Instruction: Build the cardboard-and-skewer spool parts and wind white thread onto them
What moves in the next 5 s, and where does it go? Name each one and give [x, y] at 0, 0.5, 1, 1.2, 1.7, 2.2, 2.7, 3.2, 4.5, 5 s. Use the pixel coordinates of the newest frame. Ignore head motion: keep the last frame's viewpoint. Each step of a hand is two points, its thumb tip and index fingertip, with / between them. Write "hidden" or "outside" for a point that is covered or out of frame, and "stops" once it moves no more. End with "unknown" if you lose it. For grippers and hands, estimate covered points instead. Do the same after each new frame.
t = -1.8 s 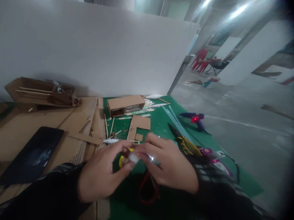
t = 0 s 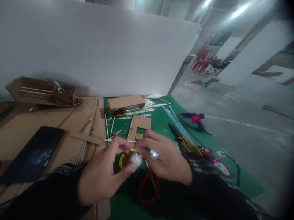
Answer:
small ball of white thread: [136, 159] [131, 147] [133, 156] [135, 156] [129, 144] [132, 151] [133, 151] [130, 147] [129, 146] [133, 154]
left hand: [133, 164]/[130, 148] [131, 149]/[134, 143] [136, 159]/[137, 152] [133, 160]/[130, 145] [130, 148]/[133, 140] [134, 156]/[139, 145] [132, 156]/[132, 142] [131, 151]/[134, 143] [131, 150]/[131, 142] [134, 160]/[133, 150]
right hand: [141, 148]/[136, 151] [136, 160]/[133, 165] [143, 157]/[140, 162] [139, 148]/[135, 152] [134, 151]/[134, 157] [141, 159]/[137, 162] [135, 143]/[132, 148] [138, 162]/[138, 166] [139, 163]/[139, 168] [139, 149]/[135, 152]

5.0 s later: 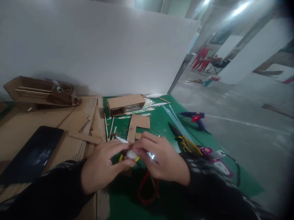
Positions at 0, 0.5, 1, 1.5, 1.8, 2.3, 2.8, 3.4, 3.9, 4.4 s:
small ball of white thread: [132, 154] [132, 151] [127, 146] [131, 153] [131, 152] [128, 145] [130, 148] [131, 150] [127, 142] [132, 151]
left hand: [133, 160]/[132, 150] [132, 156]/[130, 148] [129, 149]/[127, 140] [133, 162]/[131, 156] [132, 157]/[131, 152] [129, 149]/[131, 139] [131, 152]/[132, 143] [132, 155]/[126, 142] [127, 147]/[129, 137] [133, 156]/[136, 146]
right hand: [138, 150]/[134, 152] [131, 140]/[131, 145] [133, 164]/[129, 165] [139, 155]/[138, 159] [136, 143]/[134, 145] [133, 144]/[130, 149] [139, 159]/[137, 162] [132, 143]/[133, 144] [132, 148]/[131, 152] [140, 158]/[139, 162]

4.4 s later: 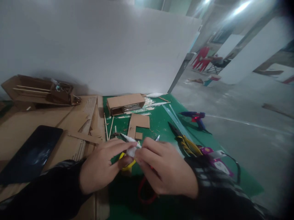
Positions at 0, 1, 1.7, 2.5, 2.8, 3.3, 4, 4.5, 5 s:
small ball of white thread: [131, 152] [127, 143] [132, 155] [126, 142] [126, 143] [109, 156] [122, 176] [130, 183] [123, 162]
wooden skewer wound with white thread: [131, 139] [131, 139] [131, 139] [131, 139] [131, 139] [133, 144] [143, 155] [144, 150] [130, 166]
left hand: [132, 156]/[136, 146] [128, 148]/[130, 139] [130, 160]/[127, 141] [126, 146]/[130, 137] [127, 145]/[130, 136] [109, 162]/[115, 150] [124, 177]/[130, 170] [132, 183]/[135, 179] [124, 161]/[129, 156]
right hand: [140, 159]/[139, 163] [136, 157]/[135, 160] [129, 145]/[129, 147] [137, 156]/[129, 156] [140, 150]/[128, 141] [140, 141]/[137, 139] [146, 136]/[141, 131] [141, 131]/[138, 128] [130, 178]/[131, 159]

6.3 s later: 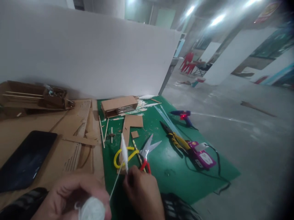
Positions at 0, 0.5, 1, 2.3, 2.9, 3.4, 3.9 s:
small ball of white thread: hidden [98, 164] [86, 118] [82, 128] [74, 127] [64, 126] [56, 125]
wooden skewer wound with white thread: [124, 152] [124, 158] [134, 154] [144, 169] [153, 169] [150, 171] [159, 161]
right hand: [131, 176]/[131, 182] [150, 166]/[150, 183] [151, 164]/[152, 179] [170, 174]/[176, 189] [177, 176]/[185, 191] [176, 177]/[184, 192] [182, 167]/[188, 183]

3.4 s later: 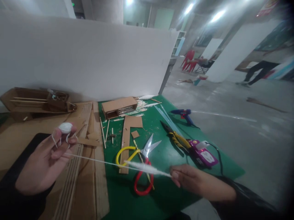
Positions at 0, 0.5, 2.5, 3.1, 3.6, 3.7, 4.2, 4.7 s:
small ball of white thread: [65, 128] [58, 127] [84, 152] [109, 151] [102, 160] [105, 161] hidden hidden
wooden skewer wound with white thread: [145, 167] [154, 158] [163, 133] [118, 140] [112, 158] [114, 170] [126, 159] [134, 158]
left hand: [62, 130]/[71, 128] [52, 130]/[62, 126] [81, 153]/[84, 144] [110, 142]/[122, 151] [120, 159]/[121, 164] [120, 162]/[116, 173] [112, 160]/[111, 167] [109, 160]/[108, 166]
right hand: [171, 173]/[180, 188] [178, 164]/[185, 180] [183, 151]/[184, 164] [141, 153]/[142, 167] [140, 162]/[144, 177] [144, 168]/[150, 183] [152, 159]/[159, 173] [160, 162]/[166, 175]

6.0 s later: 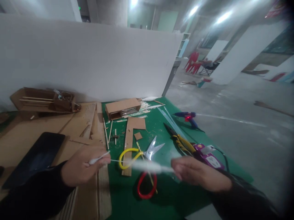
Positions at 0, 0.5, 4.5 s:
wooden skewer wound with white thread: [146, 166] [146, 160] [163, 155]
right hand: [170, 165]/[178, 179] [173, 166]/[180, 178] [204, 164]/[211, 181]

